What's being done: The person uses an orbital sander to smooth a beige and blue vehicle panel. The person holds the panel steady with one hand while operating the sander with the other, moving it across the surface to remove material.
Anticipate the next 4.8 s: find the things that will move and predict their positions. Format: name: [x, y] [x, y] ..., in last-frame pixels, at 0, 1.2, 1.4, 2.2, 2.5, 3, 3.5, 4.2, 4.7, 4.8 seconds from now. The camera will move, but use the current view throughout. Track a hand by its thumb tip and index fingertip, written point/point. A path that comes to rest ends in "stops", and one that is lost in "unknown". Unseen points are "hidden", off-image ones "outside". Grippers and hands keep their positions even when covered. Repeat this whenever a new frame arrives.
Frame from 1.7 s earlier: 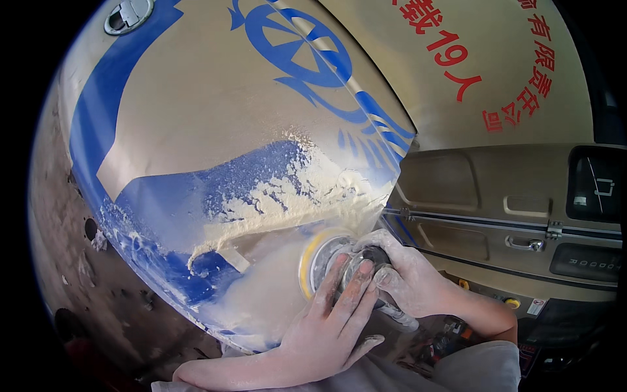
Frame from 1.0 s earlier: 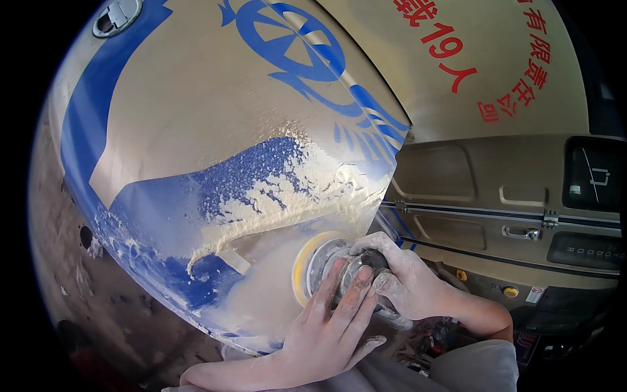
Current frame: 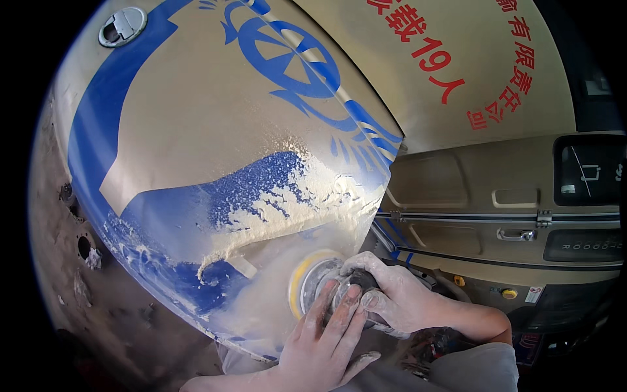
orbital sander with yellow pad: [333, 289] [336, 269] [331, 284] [331, 274] [338, 289] [355, 267] [330, 274] [314, 279] [309, 295] [314, 283]
left hand: [370, 356]/[358, 304] [379, 334]/[361, 275] [379, 344]/[358, 285] [381, 337]/[360, 275] [383, 339]/[367, 278] [392, 320]/[377, 261] [382, 330]/[362, 272] [370, 337]/[345, 285] [364, 343]/[337, 299] [369, 338]/[345, 292]
right hand: [344, 305]/[340, 265] [358, 267]/[350, 247] [358, 281]/[350, 256] [363, 268]/[352, 253] [371, 271]/[362, 256] [383, 251]/[369, 241] [363, 264]/[349, 234] [343, 277]/[337, 240] [335, 298]/[327, 248] [342, 286]/[336, 243]

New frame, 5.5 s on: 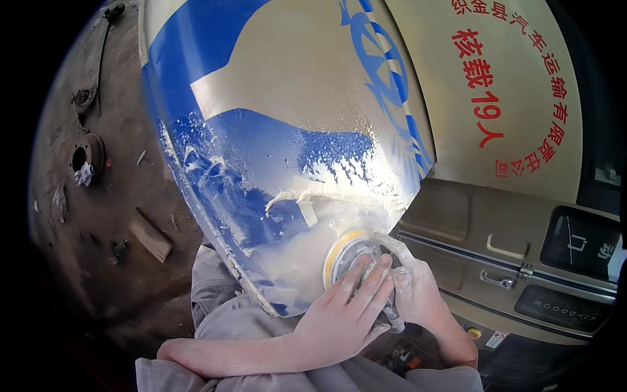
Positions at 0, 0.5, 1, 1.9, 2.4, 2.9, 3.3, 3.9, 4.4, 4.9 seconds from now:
orbital sander with yellow pad: [361, 267] [362, 248] [376, 248] [383, 244] [362, 254] [379, 250] [368, 250] [358, 253] [379, 246] [356, 259]
left hand: [382, 333]/[378, 280] [393, 309]/[392, 251] [400, 305]/[399, 247] [407, 298]/[405, 242] [399, 304]/[393, 251] [410, 300]/[400, 247] [408, 296]/[396, 240] [399, 306]/[388, 250] [413, 296]/[405, 242] [399, 313]/[385, 261]
right hand: [381, 272]/[375, 237] [399, 244]/[384, 219] [404, 243]/[394, 218] [408, 236]/[398, 215] [391, 249]/[383, 222] [407, 239]/[391, 225] [397, 234]/[387, 219] [389, 244]/[380, 223] [404, 235]/[389, 222] [390, 252]/[379, 233]

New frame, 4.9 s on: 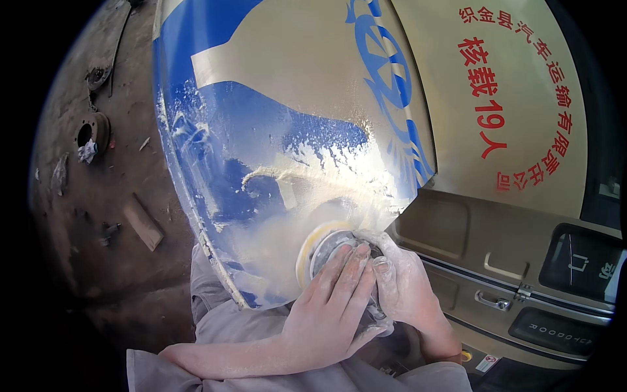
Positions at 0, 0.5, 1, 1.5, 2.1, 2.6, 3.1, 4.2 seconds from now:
orbital sander with yellow pad: [340, 259] [351, 267] [331, 242] [339, 278] [341, 243] [338, 254] [353, 259] [443, 279]
left hand: [385, 325]/[372, 262] [380, 329]/[372, 271] [377, 316]/[367, 247] [364, 340]/[360, 280] [345, 293]/[354, 230] [335, 291]/[355, 237] [336, 295]/[362, 235] [305, 275]/[322, 212]
right hand: [379, 252]/[368, 233] [372, 262]/[365, 238] [368, 239]/[360, 221] [358, 275]/[353, 248] [355, 220]/[359, 192] [337, 250]/[353, 203] [342, 275]/[376, 217] [420, 304]/[468, 285]

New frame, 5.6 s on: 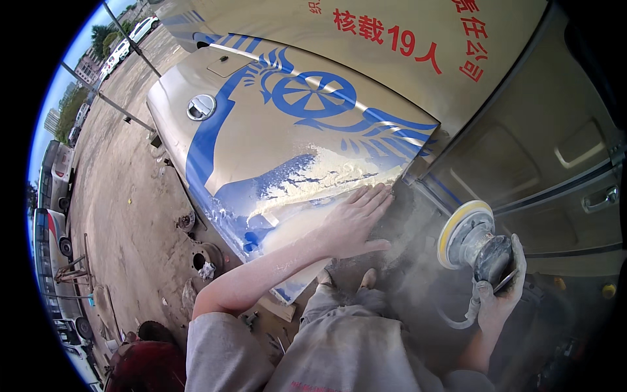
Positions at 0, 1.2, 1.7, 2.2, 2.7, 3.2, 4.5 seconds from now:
orbital sander with yellow pad: [478, 245] [391, 226] [377, 234] [338, 240] [332, 236] [340, 241] [340, 236]
left hand: [387, 247]/[386, 193] [327, 272]/[304, 221] [325, 292]/[315, 241] [271, 238]/[261, 206] [268, 238]/[264, 210] [269, 238]/[264, 211] [233, 238]/[226, 229]
right hand: [476, 286]/[513, 239] [396, 264]/[431, 199] [376, 270]/[418, 207] [346, 270]/[355, 200] [343, 270]/[346, 201] [346, 272]/[347, 205] [350, 267]/[355, 204]

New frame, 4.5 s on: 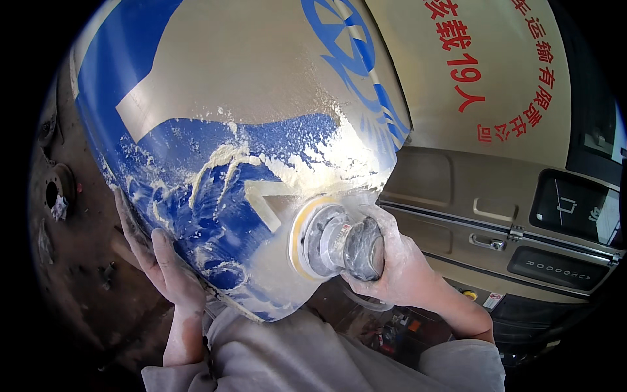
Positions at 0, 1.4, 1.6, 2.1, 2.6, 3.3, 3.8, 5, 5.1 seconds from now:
orbital sander with yellow pad: [337, 241] [354, 251] [331, 254] [345, 260] [343, 240] [350, 254] [341, 237] [322, 262] [299, 270]
right hand: [352, 281]/[368, 210] [354, 290]/[370, 221] [347, 287]/[362, 216] [348, 295]/[363, 226] [342, 285]/[363, 211] [350, 285]/[368, 222] [348, 275]/[368, 211] [337, 292]/[348, 226] [327, 298]/[329, 233]

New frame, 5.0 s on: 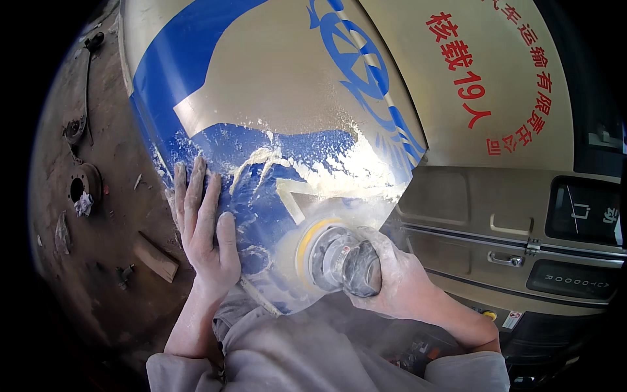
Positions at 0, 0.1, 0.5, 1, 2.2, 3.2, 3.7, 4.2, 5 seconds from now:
orbital sander with yellow pad: [339, 260] [317, 266] [330, 259] [322, 281] [426, 266] [423, 283] [388, 253] [375, 241] [365, 241]
right hand: [352, 291]/[362, 226] [342, 297]/[345, 231] [345, 302]/[351, 231] [346, 304]/[353, 242] [413, 306]/[446, 259] [417, 314]/[437, 276] [387, 281]/[401, 232] [380, 262]/[391, 219] [372, 268]/[384, 222]

